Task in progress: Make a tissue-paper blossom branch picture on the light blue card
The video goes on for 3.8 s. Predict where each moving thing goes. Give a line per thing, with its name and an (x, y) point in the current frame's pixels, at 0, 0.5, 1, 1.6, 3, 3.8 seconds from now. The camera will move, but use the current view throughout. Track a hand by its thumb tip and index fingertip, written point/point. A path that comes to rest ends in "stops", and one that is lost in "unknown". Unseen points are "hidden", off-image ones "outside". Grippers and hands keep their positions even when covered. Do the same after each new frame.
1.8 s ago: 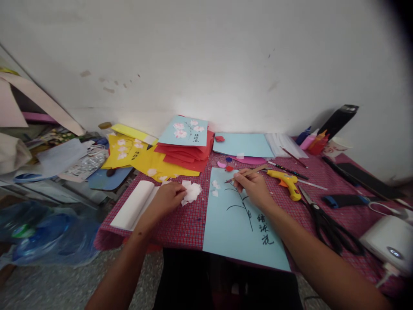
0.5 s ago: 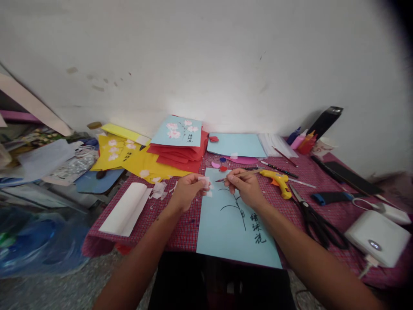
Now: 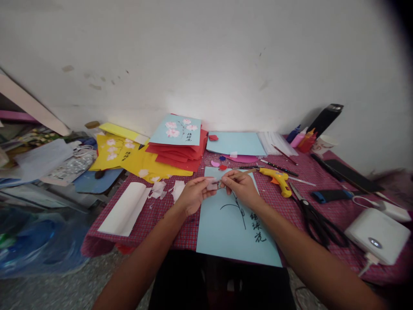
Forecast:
left hand: (212, 180)/(214, 179) (216, 187)/(217, 181) (217, 185)/(217, 185) (218, 187)/(218, 186) (208, 188)/(213, 185) (178, 188)/(182, 190)
right hand: (223, 178)/(223, 183) (224, 176)/(225, 180) (224, 181)/(222, 179) (224, 179)/(225, 184) (230, 172)/(231, 177) (227, 174)/(229, 180)

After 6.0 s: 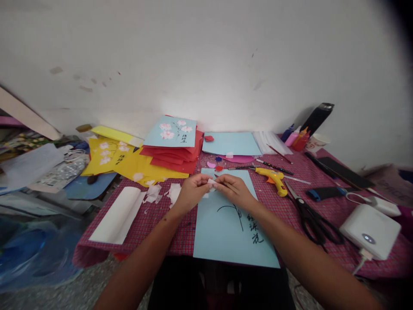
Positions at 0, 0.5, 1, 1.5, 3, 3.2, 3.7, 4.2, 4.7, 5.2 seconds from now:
left hand: (213, 185)/(213, 179) (213, 184)/(215, 187) (213, 184)/(212, 188) (214, 186)/(211, 188) (210, 180)/(211, 179) (212, 186)/(214, 178) (214, 183)/(216, 181) stops
right hand: (216, 185)/(215, 186) (217, 182)/(220, 188) (218, 183)/(218, 186) (218, 184)/(220, 189) (221, 180)/(221, 180) (222, 178)/(222, 179) (220, 179)/(220, 181) (224, 177)/(223, 177) (223, 177)/(223, 180) (225, 174)/(225, 179)

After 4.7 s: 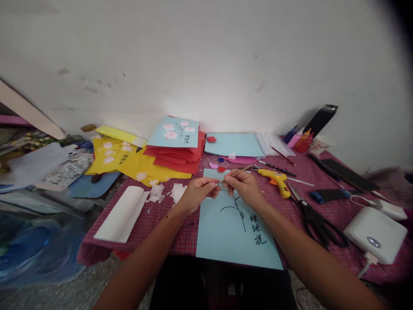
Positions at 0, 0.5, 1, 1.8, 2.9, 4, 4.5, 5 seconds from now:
pale pink tissue square: (217, 184) (218, 184) (217, 183) (209, 181) (208, 185) hidden hidden hidden
left hand: (217, 183)/(219, 182) (218, 185)/(220, 184) (217, 183)/(218, 183) (204, 180)/(211, 175) (179, 192)/(183, 193) (207, 181)/(205, 181) (209, 185)/(209, 181) (213, 183)/(212, 181)
right hand: (227, 177)/(226, 181) (229, 174)/(228, 179) (228, 174)/(228, 179) (233, 170)/(232, 173) (229, 173)/(229, 177) (227, 177)/(226, 177) (225, 178)/(224, 178) (228, 176)/(226, 176)

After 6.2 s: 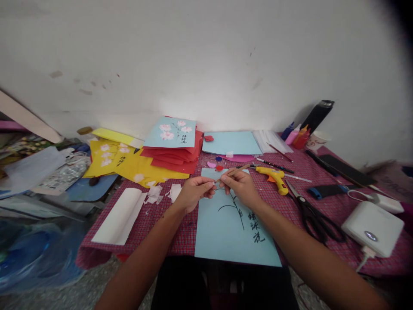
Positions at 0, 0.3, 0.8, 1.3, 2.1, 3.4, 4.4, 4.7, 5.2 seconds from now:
pale pink tissue square: (215, 183) (215, 183) (214, 182) (206, 180) (206, 183) hidden hidden hidden hidden
pale pink tissue square: hidden hidden hidden hidden hidden (202, 184) (210, 183) (210, 181) (208, 184)
left hand: (214, 184)/(215, 183) (214, 184)/(215, 184) (213, 183)/(213, 182) (205, 178)/(208, 174) (178, 186)/(181, 187) (200, 178)/(198, 182) (211, 186)/(208, 177) stops
right hand: (223, 177)/(223, 180) (223, 181)/(221, 177) (222, 177)/(221, 184) (230, 169)/(229, 175) (227, 171)/(227, 177) (228, 172)/(228, 177) (223, 174)/(223, 177) stops

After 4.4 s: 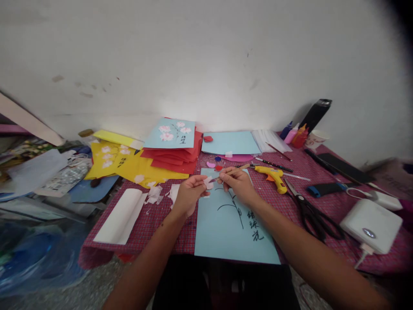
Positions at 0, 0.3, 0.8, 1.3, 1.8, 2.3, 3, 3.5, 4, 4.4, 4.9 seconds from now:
left hand: (209, 185)/(206, 177) (209, 182)/(207, 178) (209, 185)/(209, 179) (210, 186)/(208, 176) (213, 187)/(212, 179) (215, 189)/(215, 181) (216, 191)/(217, 182) (218, 192)/(219, 182) (218, 191)/(219, 183) (215, 190)/(219, 181) (215, 186)/(217, 180)
right hand: (221, 174)/(221, 177) (221, 175)/(220, 176) (220, 176)/(218, 179) (219, 177)/(218, 181) (219, 178)/(219, 182) (222, 181)/(220, 178) (221, 179)/(220, 181) (219, 180)/(221, 186) (219, 180)/(221, 184) (219, 178)/(222, 185) (227, 170)/(228, 178)

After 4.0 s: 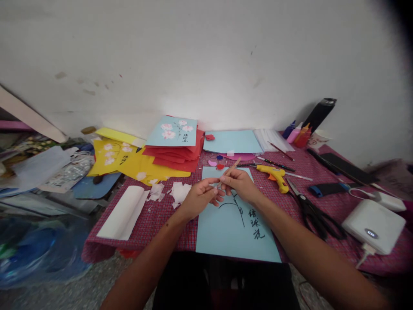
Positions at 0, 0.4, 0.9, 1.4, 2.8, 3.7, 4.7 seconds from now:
thin wooden-handled brush: (228, 171) (230, 172) (236, 169) (239, 165) (237, 168) (236, 169) (233, 171)
pale pink tissue square: (216, 185) (215, 184) (216, 179) (209, 176) (207, 180) hidden hidden
pale pink tissue square: hidden hidden hidden hidden hidden (196, 181) (210, 181)
left hand: (220, 189)/(221, 181) (217, 188)/(221, 179) (217, 184)/(219, 179) (208, 173)/(213, 171) (180, 201)/(183, 197) (197, 181)/(197, 182) (214, 188)/(213, 181)
right hand: (221, 178)/(223, 182) (221, 176)/(224, 183) (229, 169)/(230, 176) (233, 164)/(234, 171) (230, 167)/(231, 174) (228, 170)/(228, 174) (225, 172)/(223, 178)

